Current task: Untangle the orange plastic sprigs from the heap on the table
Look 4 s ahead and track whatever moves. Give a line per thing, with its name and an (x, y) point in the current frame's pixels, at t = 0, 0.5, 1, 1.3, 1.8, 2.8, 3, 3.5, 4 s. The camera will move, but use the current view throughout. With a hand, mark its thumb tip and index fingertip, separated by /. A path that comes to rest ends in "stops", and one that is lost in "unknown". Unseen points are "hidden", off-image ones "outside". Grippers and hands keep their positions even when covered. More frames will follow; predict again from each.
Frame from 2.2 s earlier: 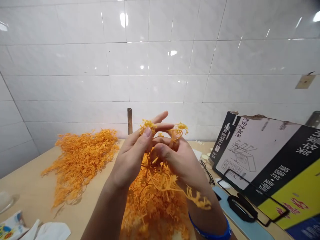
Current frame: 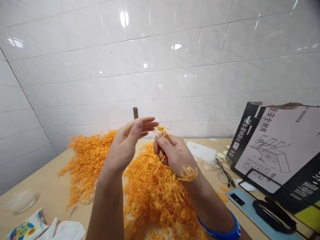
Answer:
tangled bunch of orange plastic sprigs: (167, 163) (171, 195) (162, 147) (161, 146) (161, 147) (166, 183) (168, 196) (161, 168) (162, 168)
left hand: (145, 121)/(154, 120) (138, 119)/(148, 131) (148, 137)/(149, 131) (142, 136)/(146, 128) (150, 123)/(157, 122) (152, 119)/(155, 128) (138, 117)/(142, 122) (157, 121)/(166, 119) (162, 124)/(168, 120)
right hand: (155, 133)/(157, 153) (158, 141)/(159, 167) (171, 122)/(163, 127) (169, 124)/(162, 122) (166, 126)/(159, 122) (153, 150)/(168, 164) (153, 154)/(167, 171) (160, 130)/(157, 141) (162, 129)/(164, 144)

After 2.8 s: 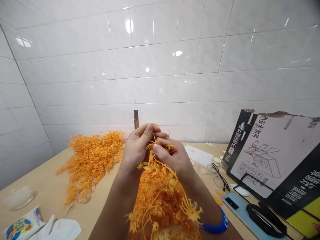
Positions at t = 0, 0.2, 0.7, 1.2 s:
tangled bunch of orange plastic sprigs: (162, 179) (164, 188) (159, 166) (160, 166)
left hand: (152, 121)/(154, 129) (139, 119)/(142, 123) (156, 123)/(165, 121) (161, 126)/(167, 122)
right hand: (152, 149)/(165, 162) (152, 151)/(164, 167) (159, 131)/(156, 141) (161, 130)/(163, 144)

